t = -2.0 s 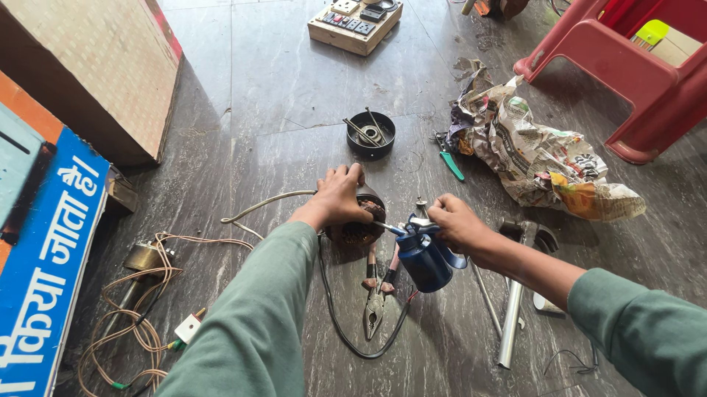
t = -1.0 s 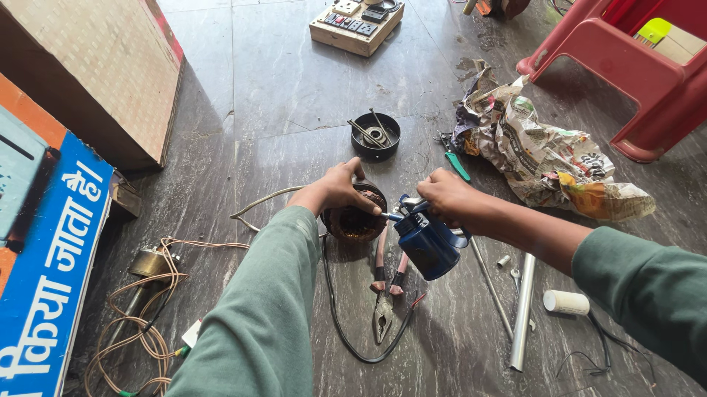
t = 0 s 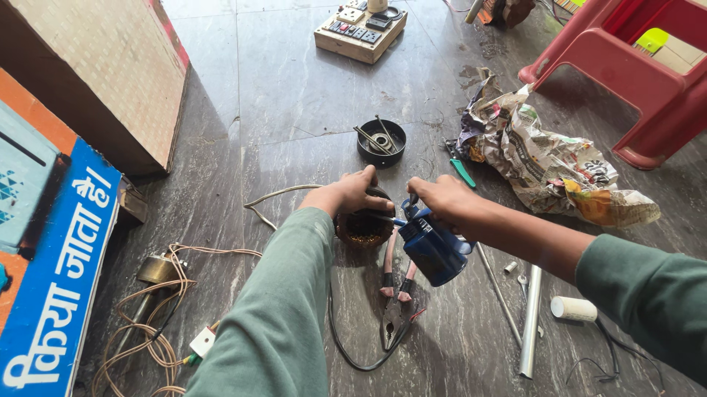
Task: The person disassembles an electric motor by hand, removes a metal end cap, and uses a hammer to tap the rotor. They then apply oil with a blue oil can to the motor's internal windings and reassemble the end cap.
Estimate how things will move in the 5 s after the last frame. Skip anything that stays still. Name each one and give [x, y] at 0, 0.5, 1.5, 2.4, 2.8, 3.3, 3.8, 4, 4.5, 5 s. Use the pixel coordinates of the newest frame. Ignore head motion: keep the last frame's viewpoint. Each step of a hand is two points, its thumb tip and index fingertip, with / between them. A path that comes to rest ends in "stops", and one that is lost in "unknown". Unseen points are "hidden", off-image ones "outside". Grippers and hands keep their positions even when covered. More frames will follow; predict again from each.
motor stator with copper windings in black housing: [366, 218] [369, 219] [364, 215] [364, 215] [363, 213] [357, 210] [348, 214] [348, 215] [348, 214] [354, 215]
blue oil can: [432, 247] [438, 236] [433, 240] [432, 244] [427, 250] [418, 254] [419, 254] [418, 254] [423, 251] [431, 253]
left hand: [391, 209]/[373, 181] [395, 211]/[379, 180] [387, 198]/[365, 176] [386, 195]/[363, 175] [384, 190]/[356, 172] [373, 182]/[345, 174] [360, 184]/[338, 184] [360, 185]/[337, 184] [361, 199]/[337, 182] [369, 203]/[341, 178]
right hand: [409, 185]/[426, 213] [401, 182]/[436, 195] [399, 183]/[431, 212] [405, 189]/[429, 217] [407, 192]/[423, 219] [409, 201]/[420, 218] [406, 202]/[419, 215] [409, 200]/[419, 207] [408, 205]/[422, 208] [405, 204]/[427, 212]

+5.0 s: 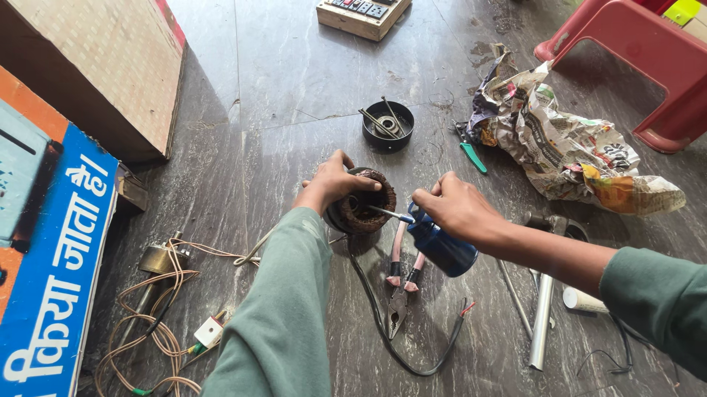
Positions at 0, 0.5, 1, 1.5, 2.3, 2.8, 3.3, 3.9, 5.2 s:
motor stator with copper windings in black housing: [360, 202] [362, 202] [363, 203] [367, 203] [368, 202] [358, 204] [358, 208] [357, 209] [351, 220]
blue oil can: [442, 243] [441, 252] [421, 271] [417, 279] [425, 277] [458, 283] [467, 281] [507, 241] [458, 254]
left hand: [376, 190]/[346, 163] [383, 190]/[350, 165] [384, 192]/[352, 166] [391, 188]/[354, 166] [393, 190]/[356, 165] [379, 190]/[348, 168] [375, 198]/[348, 173] [358, 186]/[352, 188] [333, 208]/[334, 191]
right hand: [415, 192]/[437, 200] [416, 196]/[437, 200] [423, 211]/[430, 215] [419, 236]/[424, 231] [417, 231]/[425, 231] [434, 224]/[446, 243] [447, 228]/[446, 244] [554, 236]/[537, 242] [444, 304]/[425, 250]

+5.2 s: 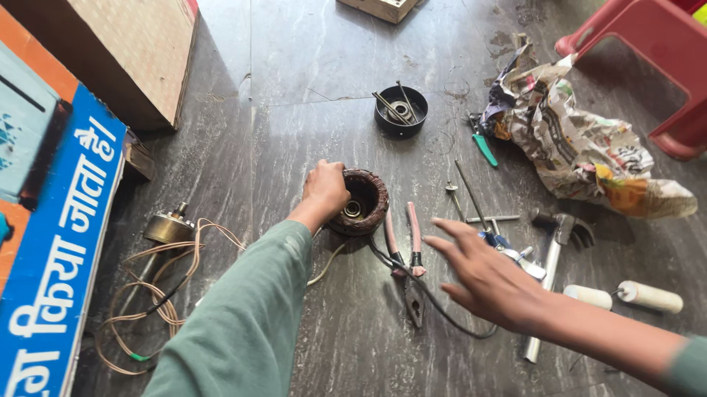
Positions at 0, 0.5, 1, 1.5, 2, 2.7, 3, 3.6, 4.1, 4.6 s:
motor stator with copper windings in black housing: [356, 203] [357, 200] [366, 198] [359, 197] [354, 199] [357, 206] [359, 206] [367, 211] stops
left hand: [338, 189]/[341, 173] [346, 185]/[345, 166] [346, 227]/[362, 200] [339, 215]/[346, 208] [332, 228]/[340, 215] [346, 190]/[349, 184] [351, 190]/[356, 180] [359, 186]/[360, 177] [358, 185]/[364, 173] [360, 182]/[364, 174]
right hand: [446, 291]/[430, 236] [376, 234]/[362, 211] [376, 240]/[371, 220] [367, 229]/[370, 231] [365, 232]/[370, 232] [367, 233]/[368, 231] [372, 232]/[373, 230] [373, 196]/[377, 160] [374, 194]/[381, 184] [378, 185]/[380, 185]

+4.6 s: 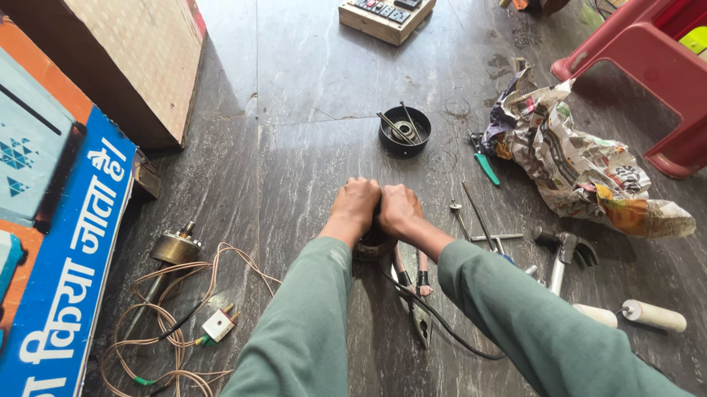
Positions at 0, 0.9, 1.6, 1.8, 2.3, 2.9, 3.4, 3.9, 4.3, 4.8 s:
motor stator with copper windings in black housing: [374, 229] [370, 236] [366, 233] [367, 233] [375, 244] [372, 269] [369, 270] [359, 263] [354, 260] [366, 267]
left hand: [365, 199]/[369, 191] [369, 207]/[375, 198] [355, 187]/[347, 200] [349, 187]/[344, 198] [361, 206]/[353, 231] [359, 226]/[345, 231] [387, 245]/[361, 225] [368, 232]/[352, 222] [355, 228]/[343, 226] [375, 245]/[350, 227]
right hand: [384, 202]/[385, 203] [381, 227]/[396, 218] [387, 228]/[398, 228] [389, 228]/[398, 223] [390, 235]/[391, 220] [389, 275]/[395, 239] [399, 263]/[393, 242] [422, 317]/[400, 295] [433, 297]/[425, 280] [415, 288]/[411, 274]

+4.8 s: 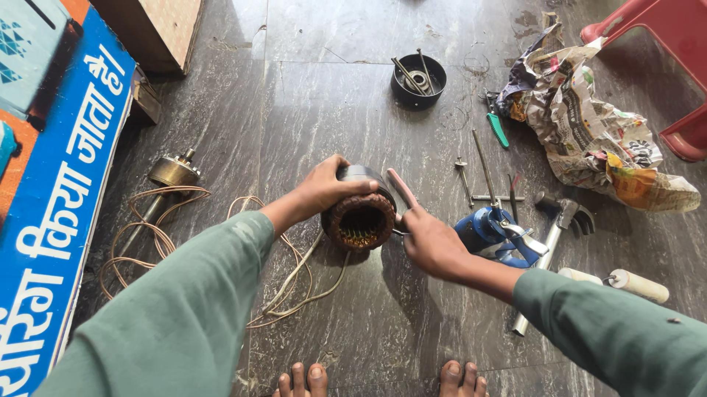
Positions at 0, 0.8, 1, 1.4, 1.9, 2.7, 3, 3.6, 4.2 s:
motor stator with copper windings in black housing: [360, 210] [363, 230] [362, 231] [362, 232] [362, 229] [352, 229] [353, 228] [359, 225] [367, 204]
left hand: [371, 187]/[348, 170] [372, 255]/[360, 191] [364, 255]/[361, 192] [355, 253]/[357, 204] [363, 243]/[357, 198] [359, 230]/[339, 206] [361, 232]/[337, 206] [367, 226]/[344, 200] [355, 186]/[360, 168]
right hand: [406, 236]/[404, 223] [374, 240]/[369, 182] [374, 239]/[369, 181] [374, 254]/[373, 195] [376, 249]/[374, 189] [365, 270]/[357, 186] [362, 265]/[357, 186] [360, 245]/[362, 186] [359, 215]/[369, 167]

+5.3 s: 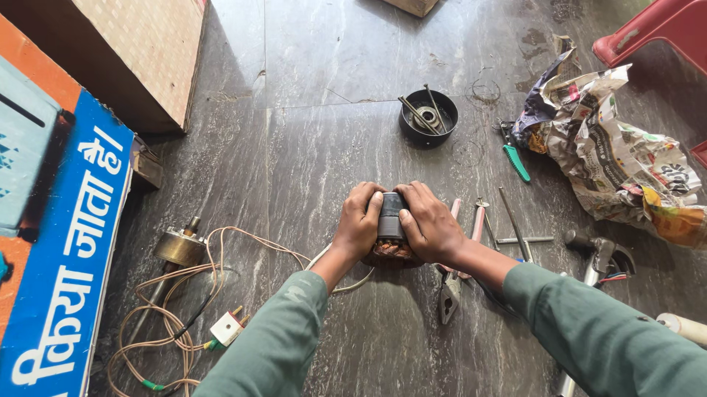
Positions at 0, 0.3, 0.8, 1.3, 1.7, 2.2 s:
pink-handled pliers: [454, 275] [454, 275] [454, 275] [454, 275] [452, 272] [500, 213]
left hand: [378, 194]/[384, 196] [379, 194]/[383, 196] [391, 183]/[384, 196] [398, 182]/[386, 198] [396, 181]/[388, 194] [391, 177]/[389, 187]
right hand: [402, 212]/[399, 189] [403, 212]/[400, 189] [406, 207]/[401, 186] [459, 234]/[434, 215] [482, 260]/[449, 230] [515, 226]/[522, 199]

